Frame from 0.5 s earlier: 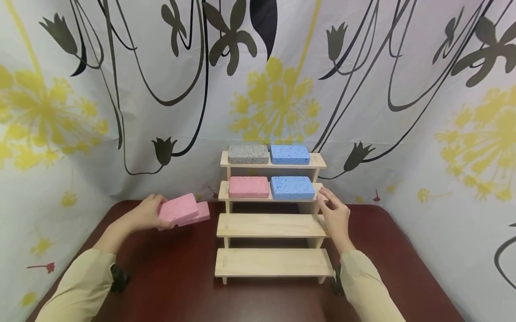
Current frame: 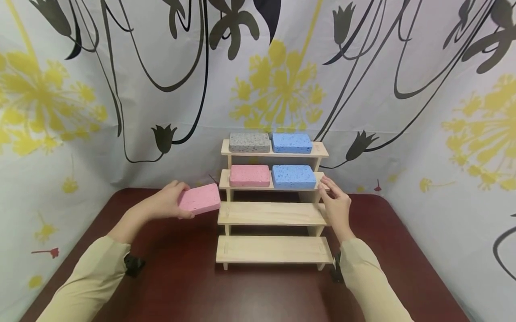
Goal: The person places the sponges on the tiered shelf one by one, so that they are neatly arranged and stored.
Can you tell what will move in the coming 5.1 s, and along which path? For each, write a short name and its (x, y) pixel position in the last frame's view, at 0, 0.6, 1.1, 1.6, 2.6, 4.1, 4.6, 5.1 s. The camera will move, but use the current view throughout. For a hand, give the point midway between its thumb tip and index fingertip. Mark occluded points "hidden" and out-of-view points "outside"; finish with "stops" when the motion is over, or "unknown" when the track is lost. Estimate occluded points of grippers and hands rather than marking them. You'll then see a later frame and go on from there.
pink sponge: (200, 199) (211, 203) (245, 206) (285, 209) (296, 210) stops
left hand: (196, 204) (207, 206) (242, 208) (280, 209) (273, 207) (197, 202) (194, 200) (193, 195)

